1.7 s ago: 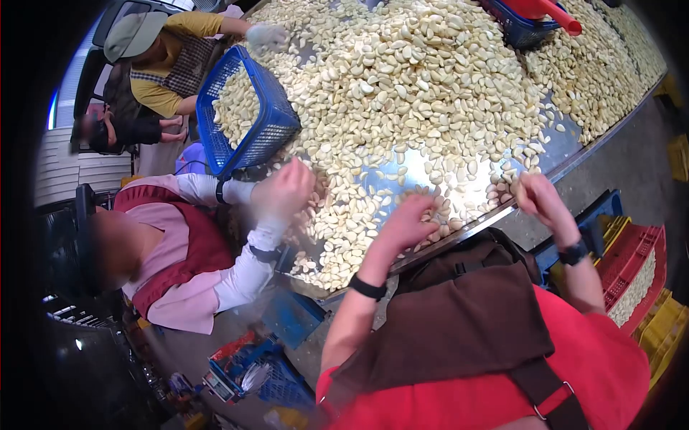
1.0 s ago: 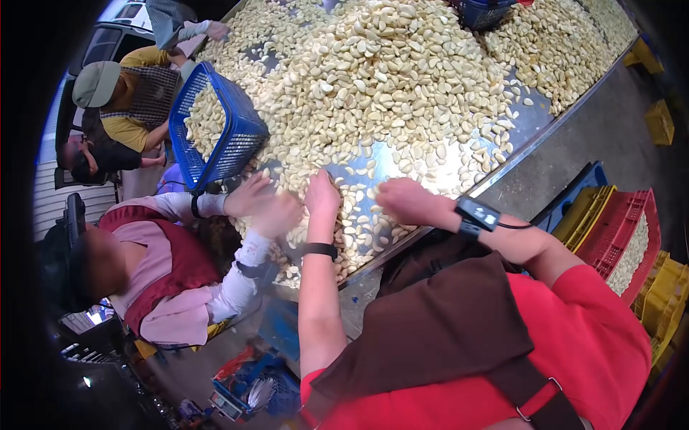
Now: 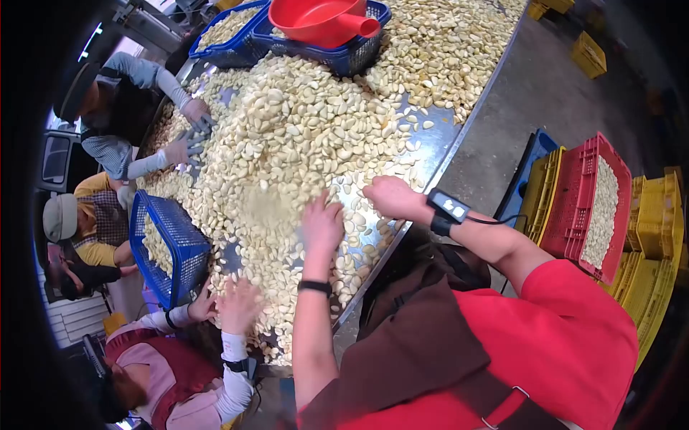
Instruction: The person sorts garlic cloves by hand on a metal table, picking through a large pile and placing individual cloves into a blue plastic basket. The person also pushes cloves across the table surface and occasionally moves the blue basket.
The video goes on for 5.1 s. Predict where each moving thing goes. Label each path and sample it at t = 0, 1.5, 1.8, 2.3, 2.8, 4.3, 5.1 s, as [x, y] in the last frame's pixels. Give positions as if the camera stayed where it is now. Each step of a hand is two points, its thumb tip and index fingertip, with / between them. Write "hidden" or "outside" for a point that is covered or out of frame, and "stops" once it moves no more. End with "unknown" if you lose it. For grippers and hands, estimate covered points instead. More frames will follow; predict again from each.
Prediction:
left hand: [338, 215]/[338, 211] [307, 280]/[302, 282] [310, 246]/[308, 246] [313, 243]/[314, 244] [374, 215]/[370, 192] [299, 267]/[296, 265] [340, 202]/[335, 190]
right hand: [379, 201]/[373, 196] [414, 142]/[421, 137] [424, 162]/[429, 155] [416, 183]/[418, 181] [404, 136]/[409, 124] [351, 246]/[349, 242] [396, 131]/[392, 125]

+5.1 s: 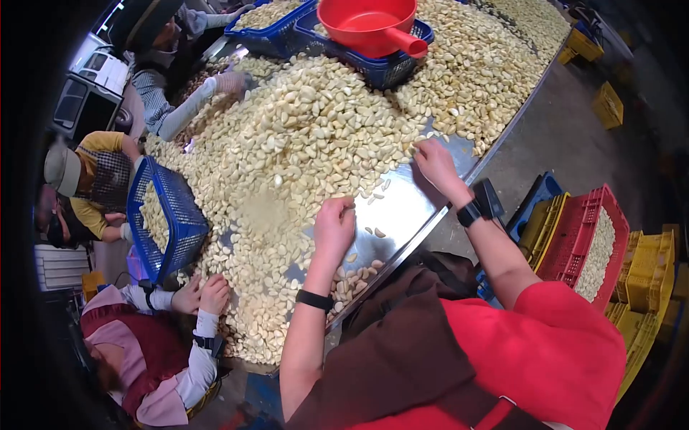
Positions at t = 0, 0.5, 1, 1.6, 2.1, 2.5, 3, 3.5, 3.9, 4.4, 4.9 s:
peeled garlic clove: hidden hidden hidden hidden hidden hidden hidden [310, 238] [312, 230] [337, 209] hidden
left hand: [352, 212]/[350, 199] [323, 262]/[317, 245] [323, 306]/[318, 306] [250, 253]/[246, 250] [264, 250]/[259, 251] [260, 254]/[263, 255] [313, 247]/[312, 241] [305, 240]/[310, 233] [304, 231]/[311, 220] [338, 213]/[336, 203] [250, 286]/[233, 277]
right hand: [418, 153]/[415, 146] [359, 228]/[360, 223] [423, 109]/[413, 118] [329, 197]/[331, 196] [330, 212]/[326, 211] [327, 222]/[322, 216] [432, 124]/[417, 131] [361, 193]/[365, 188] [347, 198]/[355, 193] [400, 132]/[397, 137] [334, 226]/[338, 214]

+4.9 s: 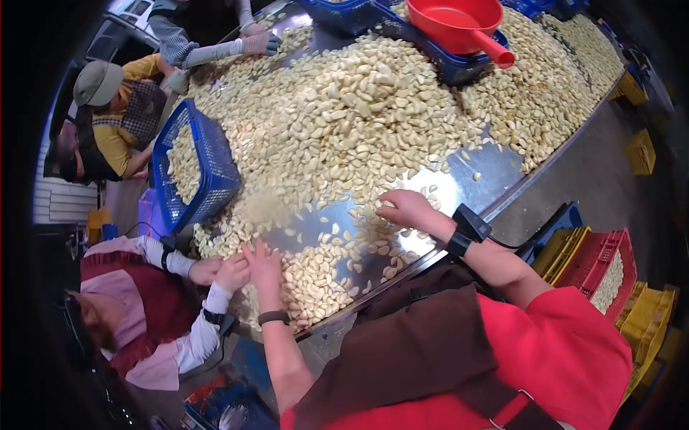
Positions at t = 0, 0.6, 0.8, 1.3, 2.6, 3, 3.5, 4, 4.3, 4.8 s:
peeled garlic clove: hidden hidden hidden hidden hidden hidden hidden [325, 216] [356, 201] [367, 198]
left hand: [274, 252]/[258, 240] [361, 232]/[353, 232] [363, 226]/[359, 228] [276, 258]/[271, 256] [289, 228]/[285, 229] [298, 224]/[293, 224] [393, 198]/[393, 188] [323, 218]/[322, 212] [355, 207]/[358, 201] [383, 246]/[384, 240]
right hand: [381, 209]/[385, 198] [361, 220]/[371, 232] [364, 215]/[376, 227] [503, 242]/[500, 234] [304, 210]/[303, 208] [362, 177]/[365, 174] [420, 174]/[407, 178] [386, 182]/[382, 186] [362, 207]/[351, 194] [573, 51]/[574, 55]

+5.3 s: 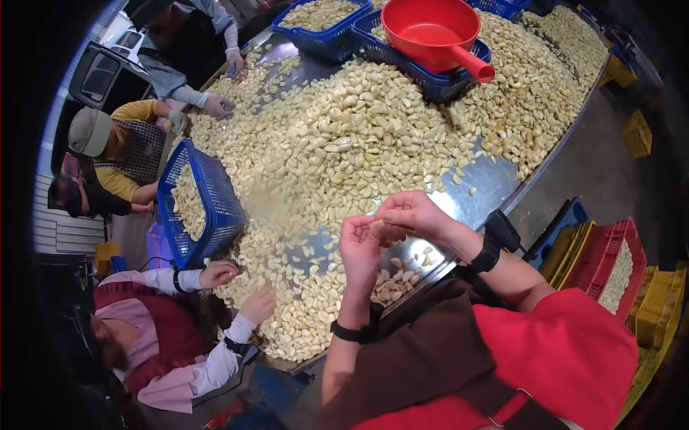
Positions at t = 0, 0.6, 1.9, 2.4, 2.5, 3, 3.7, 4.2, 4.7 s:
peeled garlic clove: [377, 224] [382, 239] hidden hidden hidden hidden hidden hidden hidden
left hand: [383, 222]/[374, 218] [383, 238]/[377, 227] [321, 260]/[319, 257] [321, 282]/[318, 276] [320, 282]/[318, 275] [332, 236]/[336, 234] [324, 256]/[325, 253] [354, 235]/[352, 238] [388, 215]/[396, 201]
right hand: [383, 216]/[381, 219] [389, 231]/[390, 237] [377, 233]/[379, 232] [376, 247]/[369, 245] [377, 246]/[369, 244] [360, 228]/[361, 228] [352, 235]/[352, 232] [359, 236]/[362, 235] [480, 213]/[472, 211]

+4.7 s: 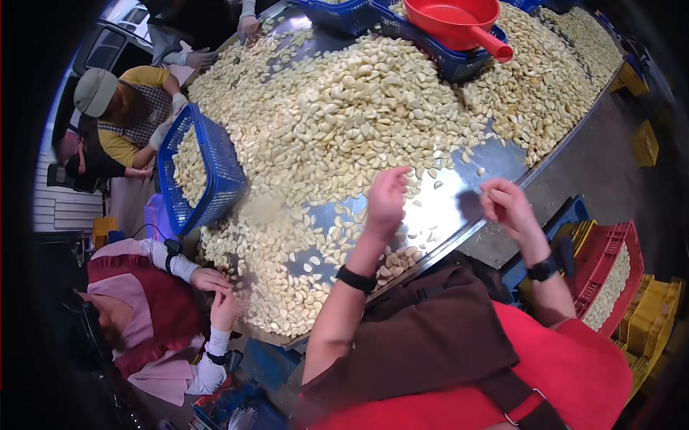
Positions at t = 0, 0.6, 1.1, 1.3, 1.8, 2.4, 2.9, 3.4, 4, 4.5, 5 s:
left hand: [397, 184]/[406, 170] [354, 206]/[349, 196] [357, 204]/[357, 200] [392, 228]/[387, 226] [347, 192]/[347, 188] [339, 223]/[341, 216] [305, 196]/[305, 194] [304, 213]/[301, 210] [280, 234]/[281, 233] [296, 242]/[282, 236] [273, 247]/[277, 241]
right hand: [491, 190]/[482, 187] [593, 75]/[593, 76] [434, 165]/[436, 165] [397, 166]/[397, 164] [424, 156]/[422, 157] [355, 186]/[352, 186] [359, 202]/[361, 191] [311, 169]/[303, 153] [382, 193]/[368, 172] [308, 211]/[306, 209] [286, 224]/[292, 222]

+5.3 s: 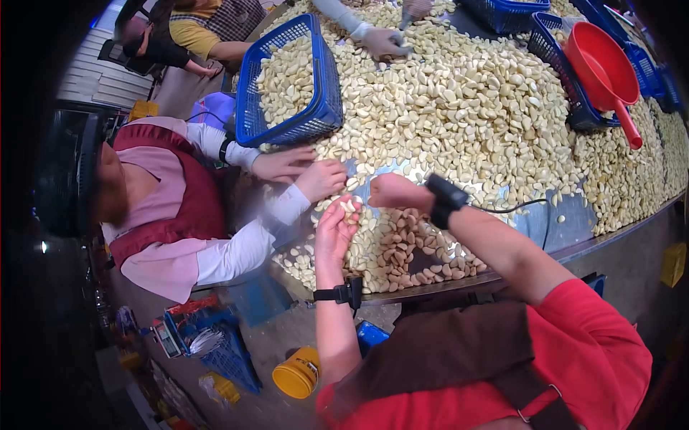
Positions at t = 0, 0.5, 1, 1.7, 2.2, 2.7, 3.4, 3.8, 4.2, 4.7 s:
peeled garlic clove: [348, 205] [378, 205] hidden hidden hidden hidden hidden hidden hidden hidden
left hand: [341, 206]/[349, 195] [371, 201]/[377, 198] [495, 212]/[509, 207] [414, 248]/[411, 246] [369, 203]/[364, 202] [413, 214]/[414, 206] [376, 209]/[371, 208] [420, 203]/[419, 202] [432, 233]/[429, 230] [383, 248]/[379, 241]
right hand: [377, 197]/[378, 200] [490, 165]/[484, 147] [509, 181]/[490, 180] [473, 213]/[475, 210] [459, 218]/[458, 213] [521, 197]/[513, 193] [469, 219]/[466, 215] [478, 201]/[461, 209] [527, 195]/[516, 196] [468, 219]/[467, 212]

